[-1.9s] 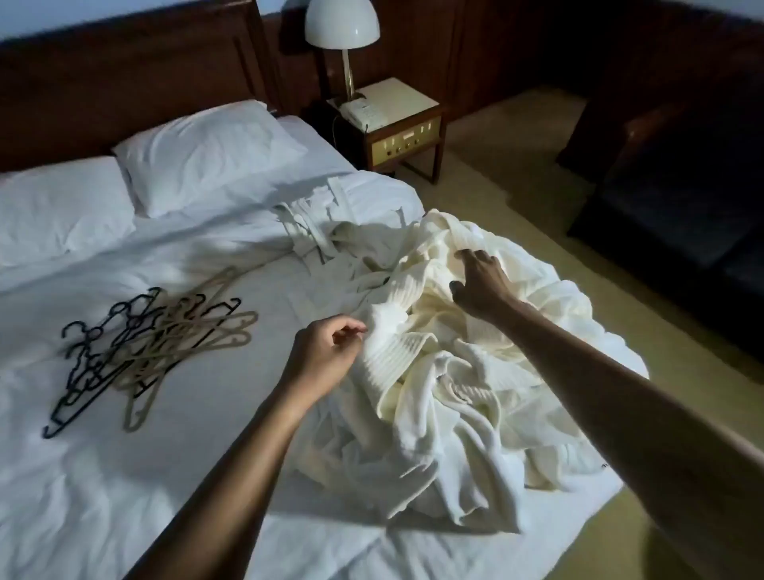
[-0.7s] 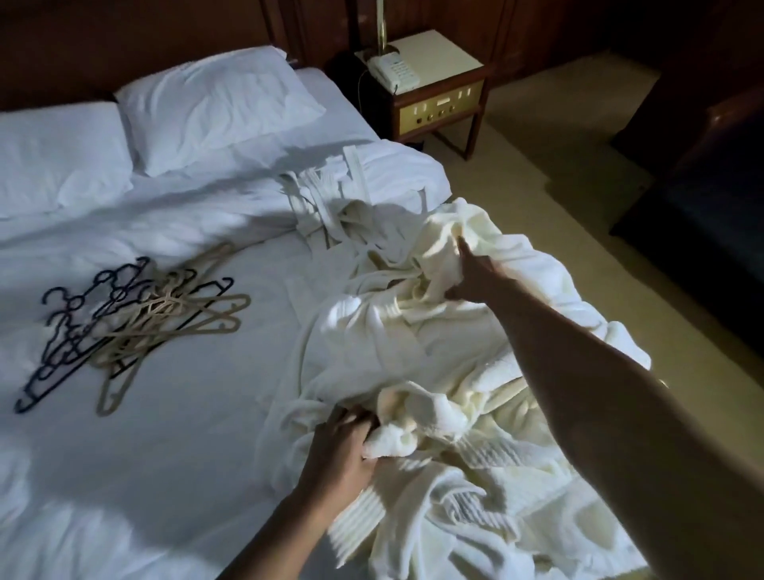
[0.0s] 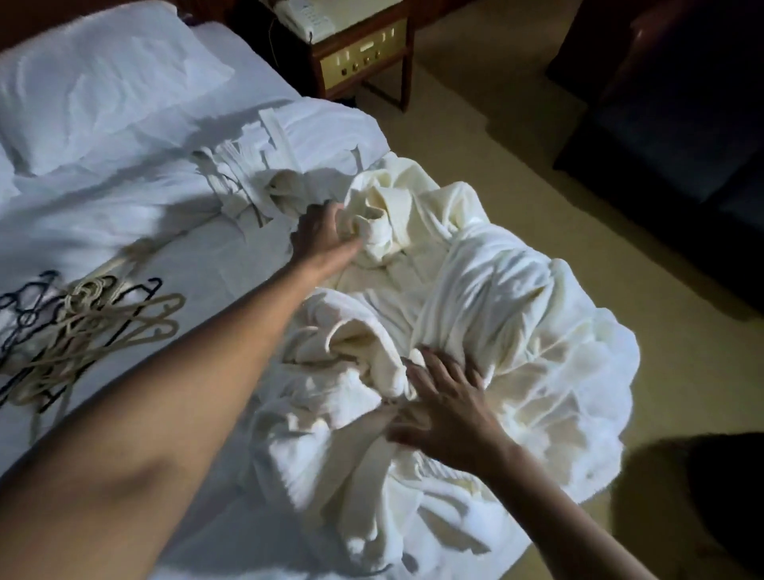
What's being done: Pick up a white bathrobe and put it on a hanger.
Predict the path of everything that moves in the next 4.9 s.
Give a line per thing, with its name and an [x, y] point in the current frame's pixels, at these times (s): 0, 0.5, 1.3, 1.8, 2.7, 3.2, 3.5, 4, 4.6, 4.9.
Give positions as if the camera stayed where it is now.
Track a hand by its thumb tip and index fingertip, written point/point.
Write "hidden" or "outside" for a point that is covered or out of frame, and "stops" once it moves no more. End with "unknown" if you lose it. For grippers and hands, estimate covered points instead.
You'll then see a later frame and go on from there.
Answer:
white bathrobe: [388, 215] [393, 237] [263, 404] [204, 484] outside hidden hidden hidden hidden outside
pile of white bathrobes: [460, 389] [463, 391] [410, 538] stops
left hand: [366, 235]/[345, 214] [363, 294]/[360, 290] outside/[75, 564] outside unknown
right hand: [395, 428]/[407, 369] [404, 411]/[403, 367] [309, 439]/[315, 345] [409, 480]/[404, 449] [108, 515]/[99, 460] unknown

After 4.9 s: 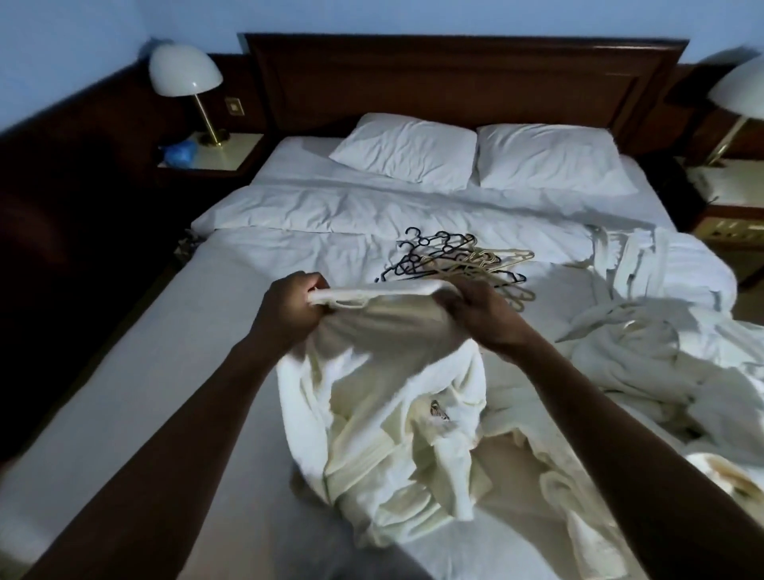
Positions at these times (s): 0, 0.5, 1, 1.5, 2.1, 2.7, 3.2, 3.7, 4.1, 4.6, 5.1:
white bathrobe: [388, 401] [330, 369] [339, 370] [356, 381] [363, 365] [365, 381] [367, 381] [374, 387] [363, 402] [374, 425] [380, 398]
dark plastic hanger: hidden hidden hidden [404, 253] [411, 263] [380, 297] [400, 313] [379, 372] [405, 390] [366, 382] [384, 297]
left hand: [338, 310]/[326, 303] [307, 224]/[318, 241] [307, 308]/[286, 314] [331, 303]/[324, 317] [326, 321]/[323, 334] [335, 332]/[334, 335] [334, 331]/[334, 338] [352, 337]/[361, 330] [361, 333]/[363, 340] [367, 307]/[357, 329] [351, 382]/[357, 364]
right hand: [436, 293]/[439, 306] [346, 285]/[362, 273] [391, 301]/[387, 287] [381, 327]/[382, 321] [402, 287]/[407, 279] [363, 345]/[371, 345] [393, 315]/[396, 316] [395, 347]/[399, 364] [378, 359]/[388, 374] [379, 320]/[379, 315] [427, 217]/[427, 216]

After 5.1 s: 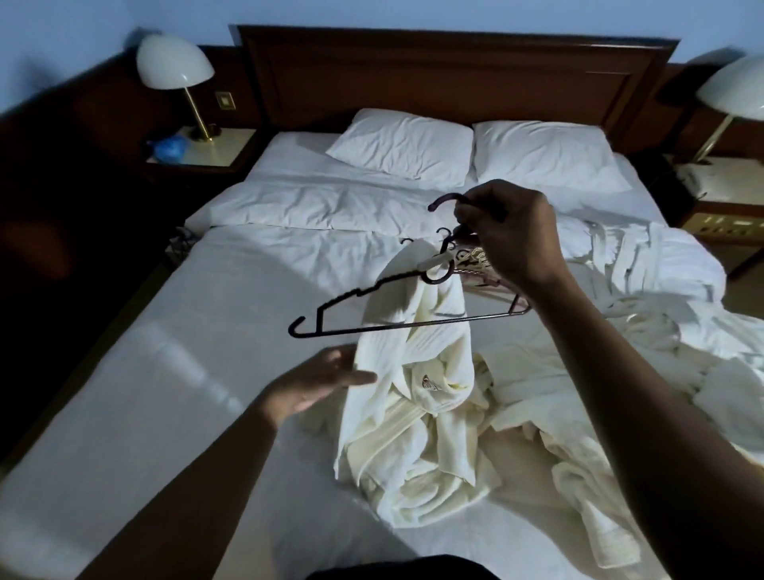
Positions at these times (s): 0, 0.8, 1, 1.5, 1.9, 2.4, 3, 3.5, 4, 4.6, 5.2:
white bathrobe: [412, 395] [401, 392] [405, 397] [396, 375] [381, 369] [399, 332] [420, 216] [428, 92] [441, 192] [510, 211] [453, 220]
dark plastic hanger: [424, 293] [421, 285] [425, 279] [432, 246] [366, 263] [379, 194] outside outside outside outside outside
left hand: [377, 379]/[380, 362] [379, 281]/[359, 263] [395, 275]/[380, 276] [387, 247]/[371, 264] [332, 255]/[307, 255] [353, 187]/[319, 205] [330, 52]/[289, 34] outside [264, 91]/[273, 104] [560, 206]/[459, 115] [388, 180]/[339, 111]
right hand: [461, 212]/[461, 211] [439, 223]/[442, 223] [434, 210]/[435, 202] [390, 310]/[424, 301] [493, 268]/[487, 267] [413, 279]/[414, 288] outside outside outside outside outside/[554, 38]

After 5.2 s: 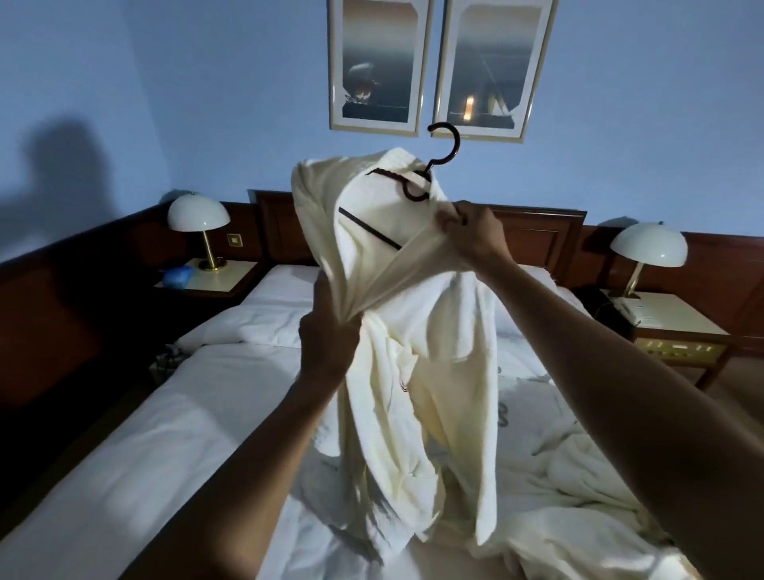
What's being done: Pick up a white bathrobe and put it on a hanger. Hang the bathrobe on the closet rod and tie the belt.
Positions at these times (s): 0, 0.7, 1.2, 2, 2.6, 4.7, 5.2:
white bathrobe: [406, 341] outside hidden hidden hidden hidden hidden
dark plastic hanger: [406, 197] outside hidden hidden hidden hidden hidden
left hand: [359, 313]/[328, 270] outside unknown
right hand: [443, 216]/[458, 236] outside unknown

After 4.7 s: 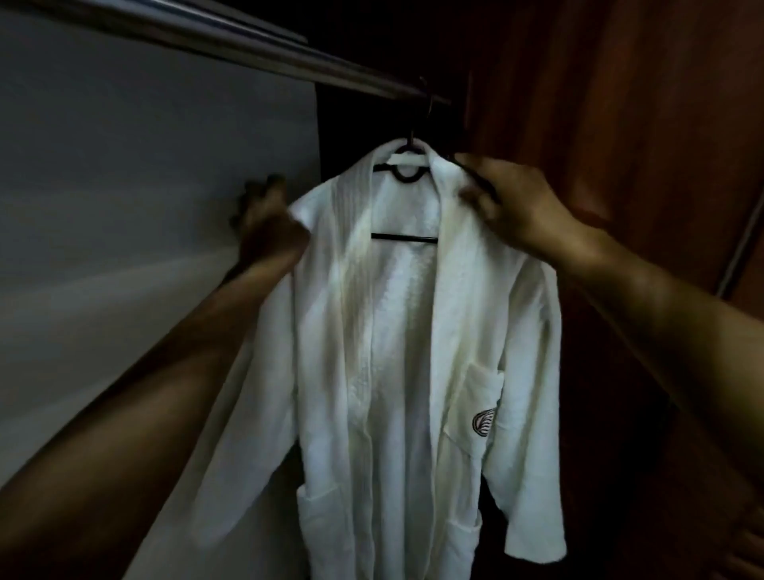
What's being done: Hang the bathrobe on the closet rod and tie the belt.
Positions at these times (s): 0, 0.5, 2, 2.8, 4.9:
white bathrobe: [400, 365] [405, 366] [406, 371] [408, 369] [346, 431]
left hand: [301, 216]/[283, 178] [358, 182]/[361, 160] [347, 269]/[325, 232] [376, 522]/[357, 497] [326, 491]/[296, 466]
right hand: [467, 190]/[458, 154] [525, 225]/[531, 231] [433, 281]/[468, 239] [454, 512]/[465, 505] [383, 565]/[379, 565]

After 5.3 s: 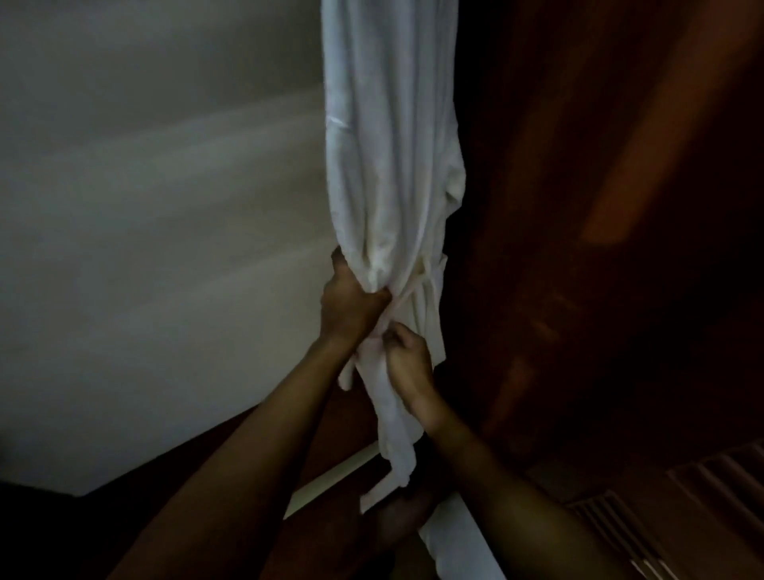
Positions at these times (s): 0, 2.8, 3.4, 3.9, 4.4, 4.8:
white bathrobe: [392, 215] [416, 177] [426, 204] [397, 248] stops
white bathrobe belt: [392, 323] [355, 327] [367, 354] [408, 430] [400, 469] [411, 474]
left hand: [393, 288]/[351, 248] [380, 225]/[403, 217] [358, 378]/[354, 379] [358, 388]/[364, 387] [394, 467]/[406, 468] [411, 446]/[434, 460]
right hand: [385, 337]/[376, 333] [427, 280]/[437, 275] [447, 310]/[463, 287] [495, 416]/[529, 394] [437, 482]/[459, 446] [408, 491]/[421, 490]

